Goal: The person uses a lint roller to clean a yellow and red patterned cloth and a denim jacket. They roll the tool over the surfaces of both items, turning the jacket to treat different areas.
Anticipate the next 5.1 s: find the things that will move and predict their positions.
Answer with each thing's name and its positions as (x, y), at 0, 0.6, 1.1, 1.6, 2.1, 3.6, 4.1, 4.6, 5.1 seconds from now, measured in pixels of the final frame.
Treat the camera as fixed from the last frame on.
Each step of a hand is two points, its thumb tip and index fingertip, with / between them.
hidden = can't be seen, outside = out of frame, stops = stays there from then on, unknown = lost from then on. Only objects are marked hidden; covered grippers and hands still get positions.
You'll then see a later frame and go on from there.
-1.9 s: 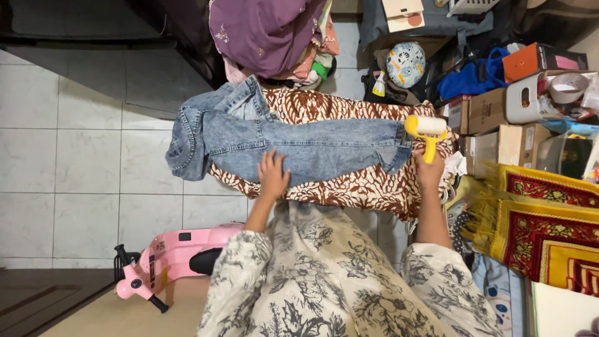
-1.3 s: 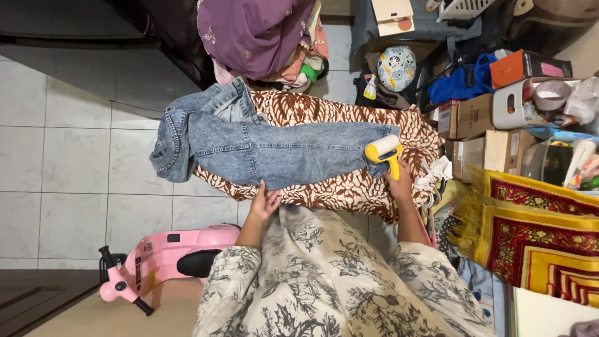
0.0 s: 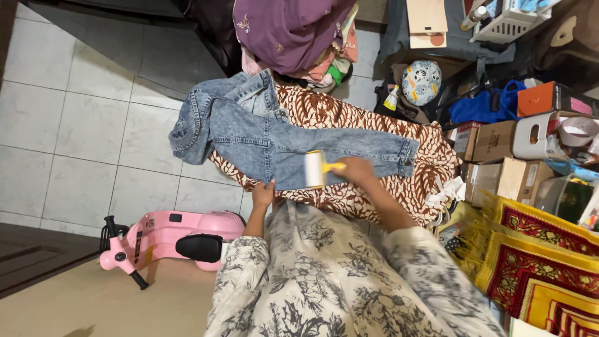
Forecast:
blue denim jacket: (267, 140) (275, 142) (275, 142) (274, 144) (273, 143) (306, 130) (379, 62) (354, 59) (337, 63)
yellow lint roller: (317, 169) (383, 153) (354, 142) (351, 140) (303, 153) (400, 185) (399, 128) (420, 105) (393, 147)
left hand: (275, 176)/(273, 189) (295, 173)/(297, 158) (282, 182)/(280, 154) (276, 183)/(278, 157) (266, 174)/(268, 156) (312, 113)/(318, 99) (412, 26)/outside outside outside
right hand: (330, 171)/(335, 164) (398, 157)/(408, 156) (365, 147)/(379, 145) (370, 144)/(372, 135) (315, 157)/(320, 156) (387, 200)/(386, 196) (371, 144)/(378, 127) (386, 121)/(379, 115) (389, 174)/(386, 161)

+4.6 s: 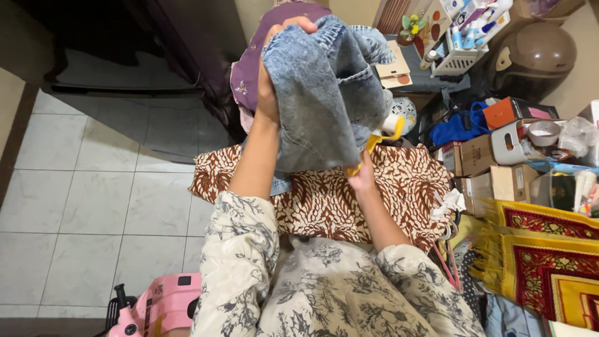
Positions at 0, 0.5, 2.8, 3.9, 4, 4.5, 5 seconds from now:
blue denim jacket: (320, 98) (306, 103) (318, 148) (297, 167) (299, 166) (300, 169) (292, 170)
yellow lint roller: (388, 129) (373, 169) (436, 159) (360, 195) (374, 199) (374, 205) (361, 203)
left hand: (263, 52)/(295, 42) (257, 60)/(273, 49) (267, 185)/(270, 182) (258, 205)/(252, 201) (259, 207)/(250, 201) (346, 216)/(349, 197) (284, 219)/(275, 201)
right hand: (363, 147)/(355, 143) (374, 194)/(369, 183) (415, 175)/(417, 178) (365, 199)/(383, 205) (378, 201)/(396, 205) (379, 212)/(399, 220) (368, 208)/(386, 212)

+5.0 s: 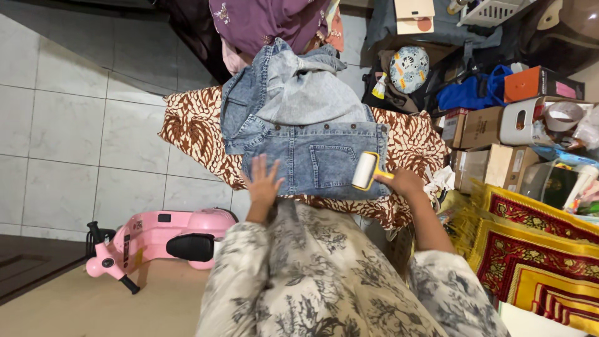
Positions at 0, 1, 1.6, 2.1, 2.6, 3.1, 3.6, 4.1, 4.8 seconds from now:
blue denim jacket: (298, 126) (307, 124) (309, 126) (310, 126) (307, 120) (306, 121) (308, 123) (318, 126) (312, 125)
yellow lint roller: (368, 171) (363, 175) (392, 172) (352, 147) (378, 149) (324, 149) (314, 152) (279, 160) (326, 184)
left hand: (284, 178)/(276, 159) (263, 173)/(255, 172) (265, 174)/(258, 172) (265, 155)/(259, 154) (257, 143)/(246, 142) (259, 144)/(252, 142) (255, 151)/(249, 152) (272, 174)/(268, 177) (263, 173)/(259, 175)
right hand: (375, 178)/(392, 183) (372, 178)/(385, 178) (397, 174)/(417, 172) (360, 152)/(375, 152) (382, 154)/(400, 155) (332, 154)/(346, 148) (319, 155)/(339, 150) (287, 165)/(304, 161) (335, 186)/(346, 180)

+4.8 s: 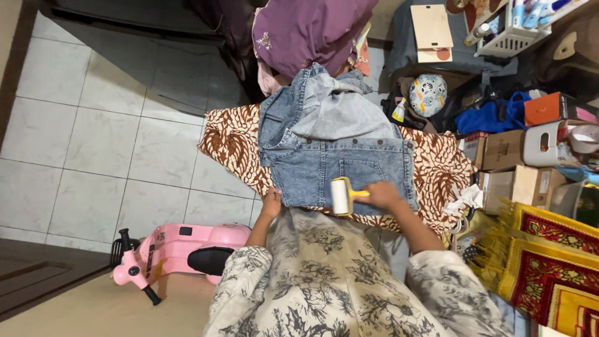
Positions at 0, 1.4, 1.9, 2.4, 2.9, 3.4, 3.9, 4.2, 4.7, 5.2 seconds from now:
blue denim jacket: (330, 140) (333, 139) (347, 126) (339, 158) (326, 157) (324, 151) (327, 135) (322, 144) (332, 142) (327, 154)
yellow lint roller: (343, 197) (396, 195) (414, 158) (405, 200) (415, 157) (402, 156) (411, 147) stops
left hand: (282, 185)/(279, 187) (300, 196)/(291, 181) (314, 139)/(311, 134) (301, 215)/(293, 207) (272, 153)/(266, 153) (304, 106)/(284, 92) (298, 103)/(308, 88) (295, 115)/(305, 97) (256, 146)/(255, 141) (270, 176)/(262, 175)
right hand: (353, 200)/(363, 195) (402, 203)/(414, 192) (430, 180)/(435, 169) (421, 214)/(424, 204) (407, 180)/(413, 179) (391, 178)/(405, 172) (387, 140)/(403, 123) (342, 116)/(331, 101) (415, 125)/(411, 116) (403, 173)/(418, 164)

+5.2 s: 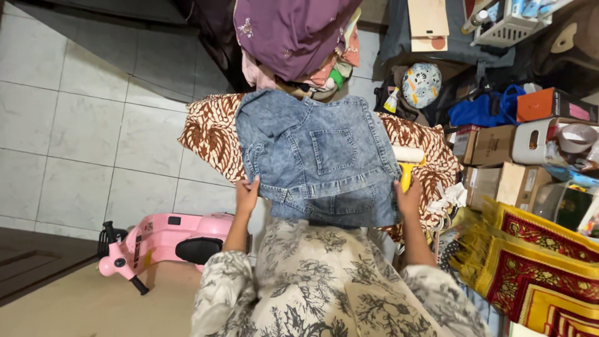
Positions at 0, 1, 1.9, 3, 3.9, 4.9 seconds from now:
blue denim jacket: (318, 159) (311, 162) (306, 166) (311, 166) (313, 167) (316, 163)
yellow lint roller: (407, 158) (322, 152) (345, 140) (309, 173) (364, 151) (395, 175)
left hand: (259, 180)/(251, 179) (247, 184)/(249, 179) (251, 187)/(251, 180) (250, 183)/(253, 181) (253, 183)/(245, 171) (280, 139)/(287, 133)
right hand: (395, 180)/(411, 172) (332, 155)/(339, 154) (351, 148)/(360, 151) (323, 176)/(333, 166) (377, 156)/(387, 151) (385, 191)/(388, 190)

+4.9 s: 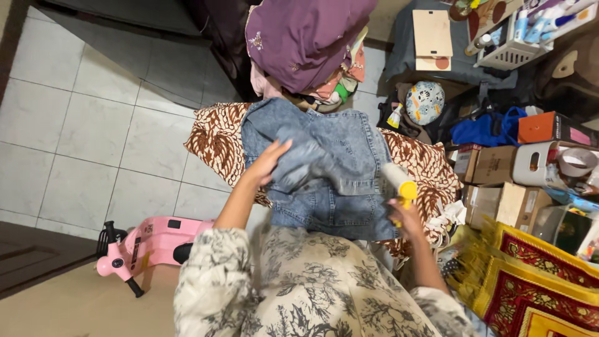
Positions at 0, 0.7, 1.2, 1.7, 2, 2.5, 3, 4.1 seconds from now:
blue denim jacket: (323, 168) (332, 112) (334, 73) (279, 109) (260, 117) (334, 222) (332, 164) (328, 166)
yellow lint roller: (401, 183) (400, 180) (388, 178) (346, 156) (459, 122) (538, 304) (406, 137) (388, 202)
left hand: (288, 144)/(295, 139) (380, 50)/(372, 14) (409, 40)/(406, 22) (270, 99)/(262, 76) (183, 86)/(182, 73) (173, 224)/(172, 225) (275, 131)/(271, 124) (270, 211)/(258, 205)
right hand: (390, 200)/(392, 199) (361, 201)/(367, 178) (339, 167)/(335, 146) (330, 149)/(334, 136) (426, 103)/(438, 92) (537, 219)/(533, 200) (430, 141)/(431, 134) (397, 223)/(402, 214)

